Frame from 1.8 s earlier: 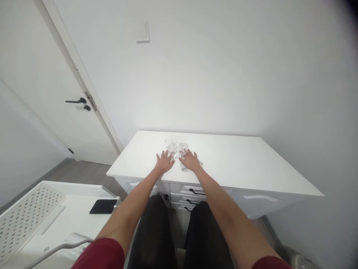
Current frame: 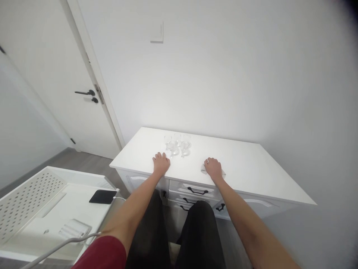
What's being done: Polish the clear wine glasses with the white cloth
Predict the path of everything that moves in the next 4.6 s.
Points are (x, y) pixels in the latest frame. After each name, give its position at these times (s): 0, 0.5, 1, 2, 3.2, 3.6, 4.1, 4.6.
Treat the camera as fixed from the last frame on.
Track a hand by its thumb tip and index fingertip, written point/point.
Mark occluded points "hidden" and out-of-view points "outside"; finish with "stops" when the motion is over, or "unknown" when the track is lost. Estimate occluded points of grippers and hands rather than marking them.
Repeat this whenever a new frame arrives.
left hand: (166, 159)/(164, 157) (166, 159)/(164, 157) (166, 159)/(164, 157) (166, 159)/(165, 157) (165, 159)/(164, 158) (163, 157)/(164, 158) (191, 159)/(185, 157) (183, 146)/(183, 146)

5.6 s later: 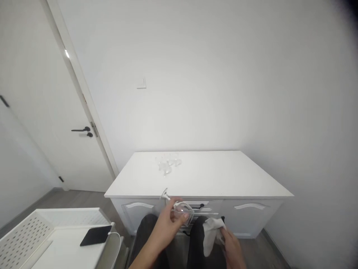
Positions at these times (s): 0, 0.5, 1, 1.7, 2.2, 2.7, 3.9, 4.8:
white cloth: (211, 232) (176, 207) (177, 219) (186, 215) (188, 223) (189, 235) (190, 227) (198, 194)
clear wine glass: (180, 210) (162, 209) (170, 216) (181, 214) (183, 226) (185, 237) (187, 233) (174, 224)
left hand: (188, 215)/(184, 203) (173, 214)/(166, 203) (178, 224)/(173, 207) (181, 232)/(179, 212) (185, 232)/(179, 245) (178, 219)/(180, 254) (186, 235)/(184, 248) (169, 224)/(169, 247)
right hand: (219, 225)/(217, 227) (178, 216)/(179, 207) (177, 228)/(180, 201) (192, 209)/(187, 206) (196, 219)/(191, 210) (194, 228)/(187, 225) (197, 209)/(195, 212) (210, 189)/(207, 181)

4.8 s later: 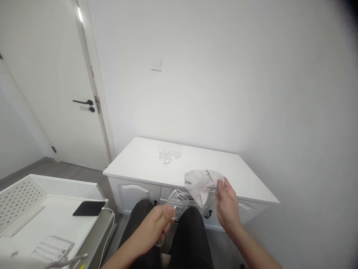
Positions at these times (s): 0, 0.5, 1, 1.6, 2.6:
white cloth: (202, 185) (177, 213) (185, 218) (187, 227) (189, 186)
clear wine glass: (175, 208) (186, 229) (186, 227) (181, 229) (173, 188)
left hand: (174, 206)/(170, 226) (186, 225)/(185, 248) (184, 237)/(173, 241) (183, 238)/(173, 243) (175, 193)/(175, 199)
right hand: (217, 182)/(211, 175) (189, 200)/(177, 193) (200, 217)/(171, 215) (183, 232)/(178, 230) (187, 192)/(183, 179)

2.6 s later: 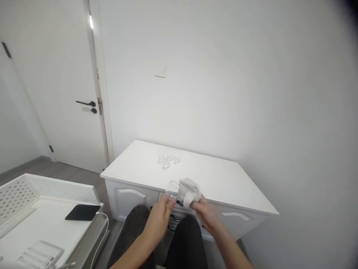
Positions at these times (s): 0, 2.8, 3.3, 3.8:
white cloth: (189, 192) hidden hidden (171, 254)
clear wine glass: (172, 194) (172, 223) (172, 224) (172, 228)
left hand: (174, 200)/(174, 205) (177, 229)/(180, 210) (186, 239)/(183, 227) (182, 232)/(182, 224)

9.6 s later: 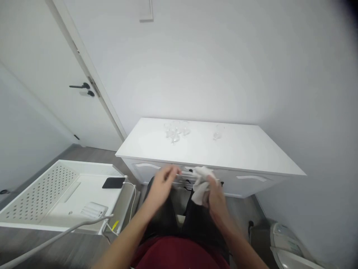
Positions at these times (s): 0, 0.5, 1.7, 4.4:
white cloth: hidden (180, 195) (193, 183) hidden
left hand: (177, 169)/(180, 172) (178, 187)/(172, 191) (182, 175)/(183, 174) (175, 143)/(168, 141)

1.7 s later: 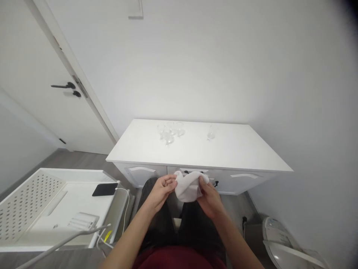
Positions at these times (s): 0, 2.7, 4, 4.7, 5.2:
white cloth: (189, 186) hidden (195, 141) (195, 142) (197, 139)
clear wine glass: (168, 137) (168, 137) (191, 140) stops
left hand: (177, 178)/(178, 177) (169, 144)/(162, 142) (190, 147)/(189, 140) stops

